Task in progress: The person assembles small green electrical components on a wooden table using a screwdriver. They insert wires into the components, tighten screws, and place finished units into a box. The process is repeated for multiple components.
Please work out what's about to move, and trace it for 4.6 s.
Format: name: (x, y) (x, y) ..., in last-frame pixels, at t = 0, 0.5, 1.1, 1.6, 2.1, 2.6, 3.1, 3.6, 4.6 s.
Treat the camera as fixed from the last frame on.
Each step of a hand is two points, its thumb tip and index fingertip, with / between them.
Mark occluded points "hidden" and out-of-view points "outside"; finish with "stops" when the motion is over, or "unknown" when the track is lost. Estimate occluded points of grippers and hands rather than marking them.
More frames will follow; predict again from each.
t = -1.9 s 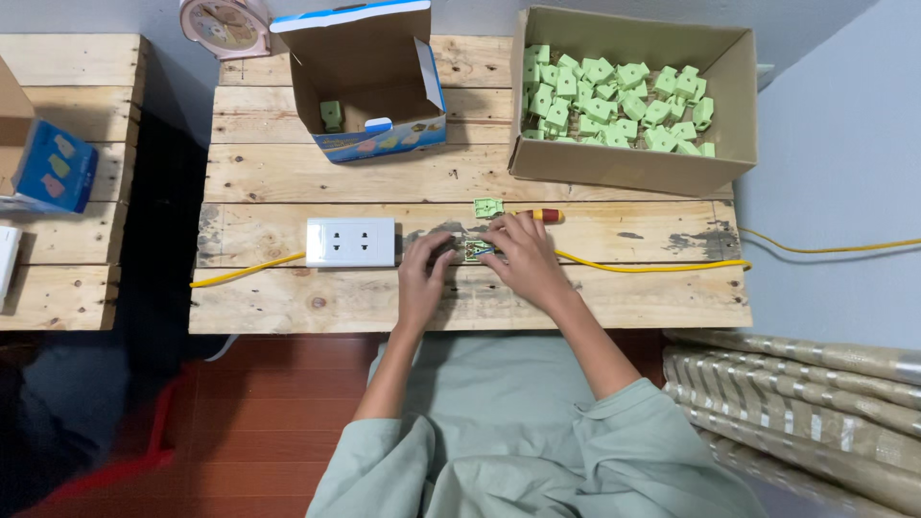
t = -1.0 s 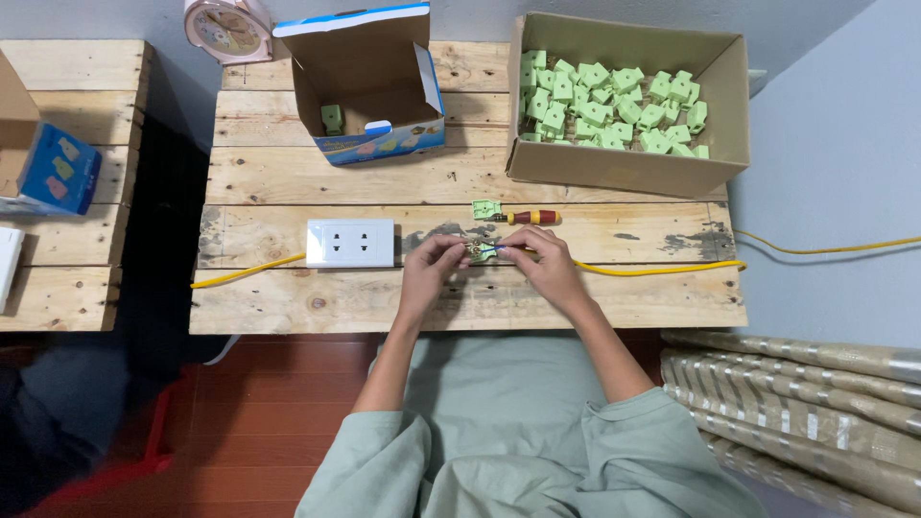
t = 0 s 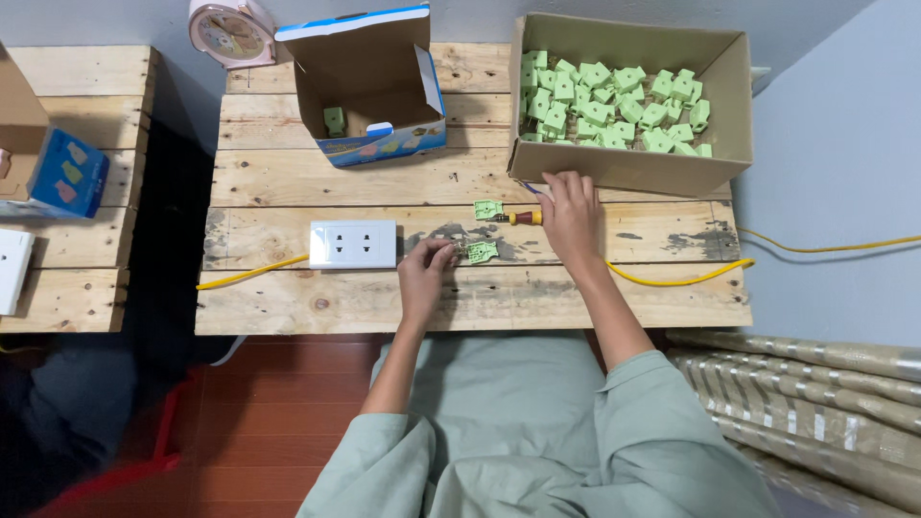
red and yellow screwdriver: (527, 219) (506, 225) (500, 254) (500, 254) (500, 253) (508, 259) (521, 254) (514, 253) (521, 257)
left hand: (450, 247)/(451, 243) (447, 247)/(448, 237) (447, 242)/(441, 236) (449, 246)/(445, 240) (459, 248)/(453, 240) (458, 254)/(452, 241) (467, 260)/(460, 248) stops
right hand: (539, 197)/(544, 180) (501, 236)/(501, 225) (496, 259)/(497, 251) (494, 260)/(497, 250) (502, 254)/(498, 246) (511, 271)/(526, 244) (544, 242)/(548, 241) (525, 266)/(533, 248) (538, 254)/(534, 267)

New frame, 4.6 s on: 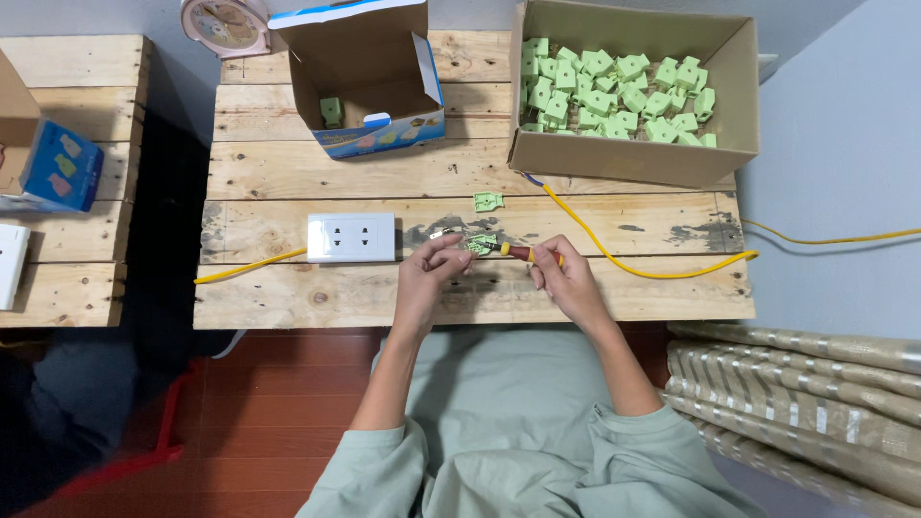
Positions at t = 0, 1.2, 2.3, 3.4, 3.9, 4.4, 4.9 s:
red and yellow screwdriver: (521, 252) (525, 259) (526, 265) (531, 257) (552, 244) (573, 245) (575, 244)
left hand: (468, 255)/(460, 237) (474, 269)/(471, 251) (478, 269)/(475, 251) (485, 275)/(480, 256) (457, 258)/(464, 245) (456, 254)/(465, 249) (446, 247)/(458, 232)
right hand: (539, 248)/(535, 261) (548, 245)/(544, 270) (544, 248)/(541, 287) (551, 247)/(550, 252) (577, 237)/(570, 243) (599, 243)/(585, 250) (601, 241)/(585, 248)

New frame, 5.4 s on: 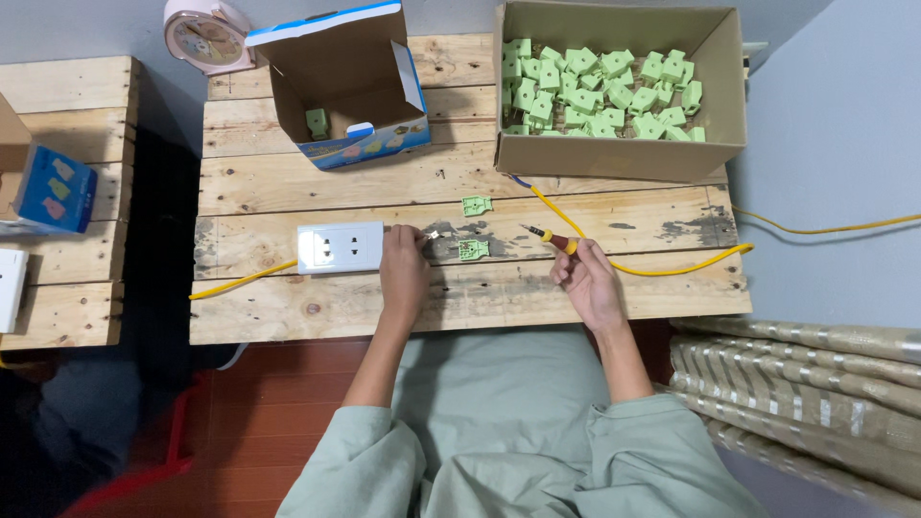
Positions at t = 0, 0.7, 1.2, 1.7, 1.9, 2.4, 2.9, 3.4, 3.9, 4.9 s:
red and yellow screwdriver: (558, 242) (520, 256) (515, 257) (520, 257) (519, 257) (521, 260) (526, 260) stops
metal plug pin: (430, 236) (461, 238) (463, 241) (466, 245) (465, 245) (467, 256) stops
left hand: (422, 239)/(419, 242) (455, 250)/(455, 235) (458, 252)/(458, 236) (459, 252)/(460, 239) (459, 252)/(461, 241) (463, 261)/(461, 248) (467, 264)/(465, 252) (464, 263)/(462, 250) (468, 269)/(466, 252) (470, 271)/(469, 256)
right hand: (583, 241)/(572, 245) (537, 261)/(541, 251) (534, 267)/(537, 255) (540, 266)/(543, 254) (541, 267)/(542, 254) (547, 257)/(539, 261) (542, 268)/(546, 249) (548, 258)/(536, 255) (556, 254)/(541, 268) (546, 266)/(542, 265)

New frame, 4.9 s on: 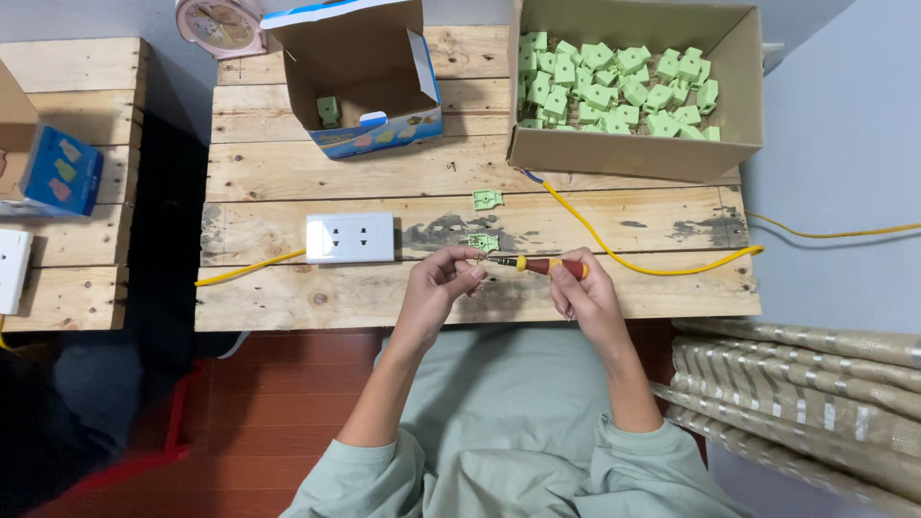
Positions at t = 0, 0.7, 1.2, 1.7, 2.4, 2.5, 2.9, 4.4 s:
red and yellow screwdriver: (540, 265) (535, 266) (539, 272) (539, 272) (543, 276) (541, 276) (538, 276) (549, 234)
left hand: (481, 270)/(480, 254) (479, 268)/(477, 252) (482, 274)/(480, 257) (482, 273)/(480, 258) (486, 277)/(485, 263) (486, 276)/(485, 262) (483, 278)/(481, 262) (459, 262)/(469, 261)
right hand: (558, 267)/(553, 266) (562, 255)/(544, 257) (567, 254)/(550, 286) (557, 273)/(553, 272) (568, 260)/(557, 283) (565, 266)/(551, 271) (558, 270)/(552, 282) (556, 235)/(564, 238)

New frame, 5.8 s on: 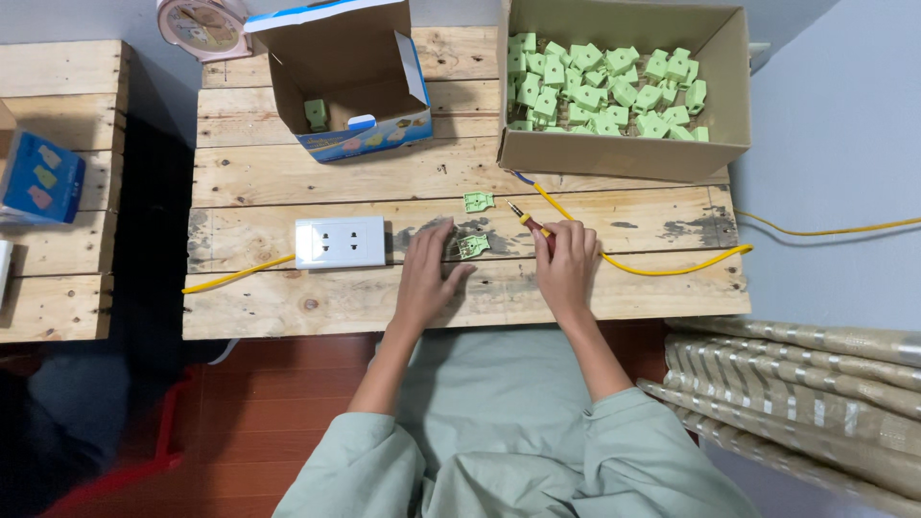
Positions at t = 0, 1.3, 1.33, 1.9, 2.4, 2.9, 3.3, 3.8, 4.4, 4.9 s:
red and yellow screwdriver: (534, 226) (553, 217) stops
green plug base half: (473, 246) (466, 249) (467, 249) (468, 250) (472, 252) (477, 220) (486, 212) (494, 208) stops
green plug cover half: (478, 201) (470, 240) (470, 242) (465, 247) (470, 250) (476, 217) (487, 209) (496, 204) stops
metal plug pin: (456, 258) (454, 258) (454, 258) hidden hidden (462, 211) (471, 203) hidden hidden hidden
metal plug pin: (453, 249) (452, 246) (452, 247) hidden hidden (466, 205) (476, 197) hidden hidden hidden
left hand: (474, 268)/(452, 220) (466, 266)/(444, 214) (466, 266)/(444, 215) (466, 266)/(450, 218) (467, 257)/(468, 239) (435, 195)/(427, 178) (442, 173)/(433, 173) (494, 210)/(487, 205) (497, 208)/(488, 195) (503, 209)/(491, 197)
right hand: (535, 234)/(546, 229) (473, 252)/(473, 231) (472, 255)/(472, 234) (465, 259)/(470, 239) (479, 259)/(475, 241) (486, 226)/(491, 218) (492, 219)/(499, 212) (500, 218)/(501, 208) (508, 214)/(510, 206) (508, 214)/(510, 206)

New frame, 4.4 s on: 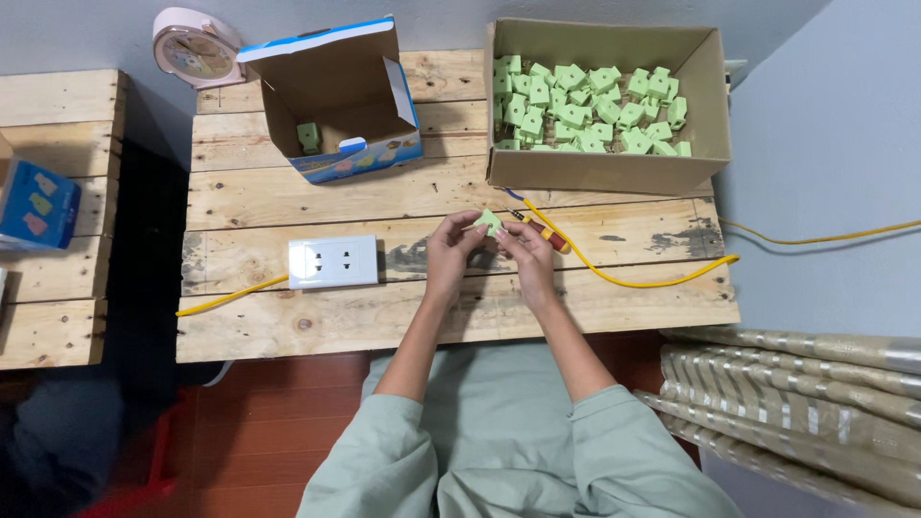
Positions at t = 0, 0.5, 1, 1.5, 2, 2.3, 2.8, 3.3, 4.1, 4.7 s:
green plug base half: (488, 224) (487, 223) (488, 225) (488, 224) (495, 228) (491, 231) (490, 233) (482, 236) (415, 249) (441, 248)
green plug cover half: (488, 222) (487, 222) (488, 222) (488, 221) (495, 226) (491, 230) (490, 231) (482, 234) (414, 248) (441, 247)
left hand: (487, 226)/(477, 213) (492, 227)/(480, 215) (493, 233)/(481, 217) (488, 233)/(478, 213) (492, 238)/(483, 210) (493, 243)/(488, 217) (486, 244)/(483, 216) (489, 249)/(481, 230) (409, 253)/(414, 252) (431, 250)/(439, 248)
right hand: (498, 231)/(499, 223) (498, 232)/(499, 224) (499, 233)/(499, 224) (494, 233)/(496, 223) (489, 244)/(494, 227) (486, 249)/(495, 230) (486, 250)/(493, 231) (482, 250)/(490, 235) (433, 190)/(439, 186) (446, 243)/(443, 242)

